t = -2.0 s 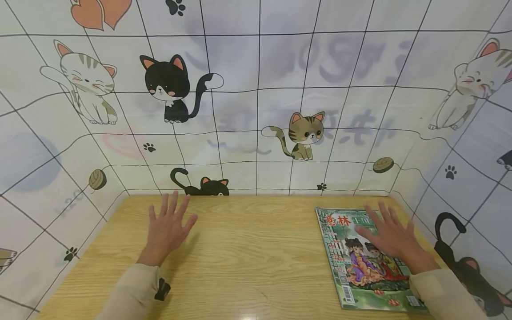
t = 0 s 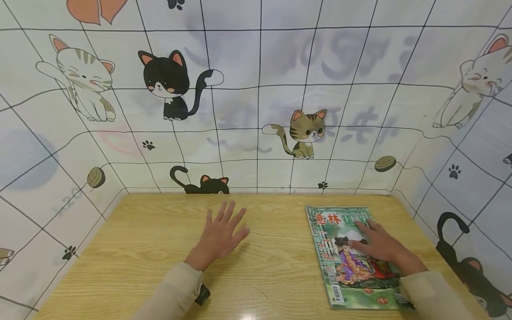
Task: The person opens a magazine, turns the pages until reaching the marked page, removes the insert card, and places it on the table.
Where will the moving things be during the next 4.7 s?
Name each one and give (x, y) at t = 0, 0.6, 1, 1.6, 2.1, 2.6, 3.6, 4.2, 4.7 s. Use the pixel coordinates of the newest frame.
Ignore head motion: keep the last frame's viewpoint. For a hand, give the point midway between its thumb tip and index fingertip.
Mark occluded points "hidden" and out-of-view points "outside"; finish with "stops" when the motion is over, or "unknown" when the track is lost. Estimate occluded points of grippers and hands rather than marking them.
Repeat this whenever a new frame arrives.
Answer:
green illustrated magazine: (358, 253) (342, 253) (331, 252) (316, 251) (306, 251) (296, 250) (275, 246) stops
left hand: (249, 220) (269, 226) (278, 229) (291, 242) (289, 251) (278, 250) (256, 246) stops
right hand: (357, 232) (342, 231) (333, 231) (319, 229) (310, 229) (304, 232) (301, 250) (308, 270) (308, 271)

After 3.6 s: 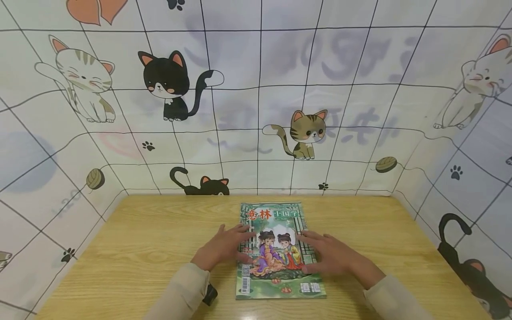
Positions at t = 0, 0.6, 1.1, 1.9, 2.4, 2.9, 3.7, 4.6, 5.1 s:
green illustrated magazine: (276, 248) (275, 248) (275, 248) (275, 248) (276, 247) (276, 248) (274, 247) (257, 247) (255, 246)
left hand: (257, 248) (256, 247) (257, 247) (287, 270) (287, 269) (278, 251) (258, 249) (246, 249) (245, 251)
right hand: (302, 252) (309, 272) (309, 273) (308, 265) (311, 256) (317, 231) unknown

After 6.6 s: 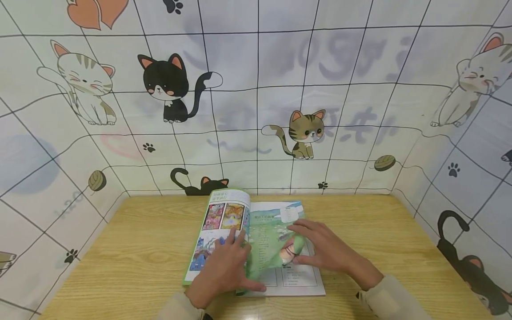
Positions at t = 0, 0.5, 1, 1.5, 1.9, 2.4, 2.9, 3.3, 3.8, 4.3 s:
left hand: (260, 267) (260, 257) (267, 256) (261, 262) (255, 268) (255, 265) (252, 256) (251, 251) (251, 250) (254, 254)
right hand: (293, 245) (295, 236) (305, 234) (306, 271) (306, 272) (306, 272) (306, 271) (305, 272) (305, 271) (303, 266)

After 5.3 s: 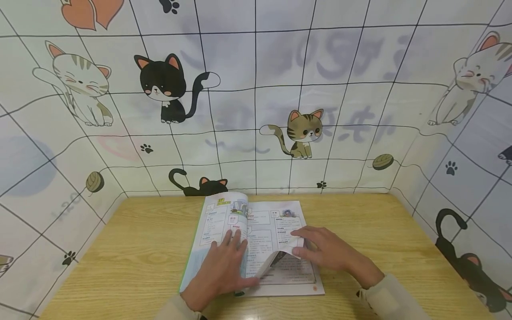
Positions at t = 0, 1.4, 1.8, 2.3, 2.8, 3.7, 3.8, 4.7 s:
right hand: (296, 242) (302, 259) (305, 269) unknown

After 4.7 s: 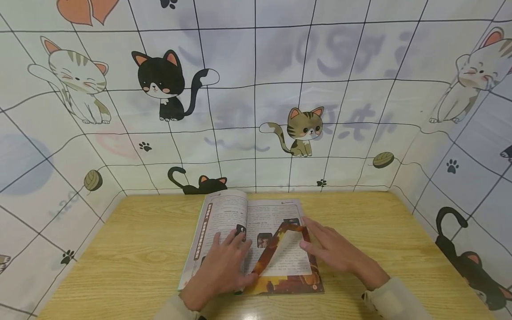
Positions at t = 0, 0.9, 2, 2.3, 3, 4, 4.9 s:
right hand: (306, 229) (301, 263) stops

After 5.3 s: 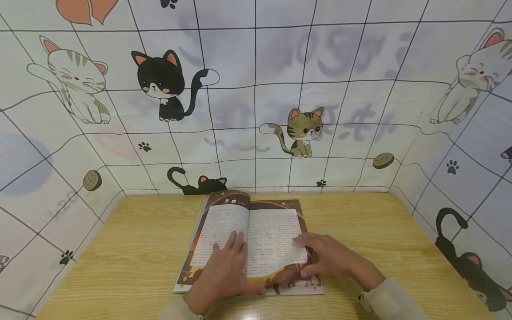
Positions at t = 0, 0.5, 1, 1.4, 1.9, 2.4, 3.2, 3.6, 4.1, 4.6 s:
left hand: (259, 265) (256, 261) (268, 254) (267, 257) (254, 267) (252, 265) (248, 263) (248, 263) (253, 264) (257, 274)
right hand: (300, 256) (297, 244) (304, 230) (306, 239) (304, 268) (304, 268) (306, 269) (305, 267) (303, 266) (301, 261)

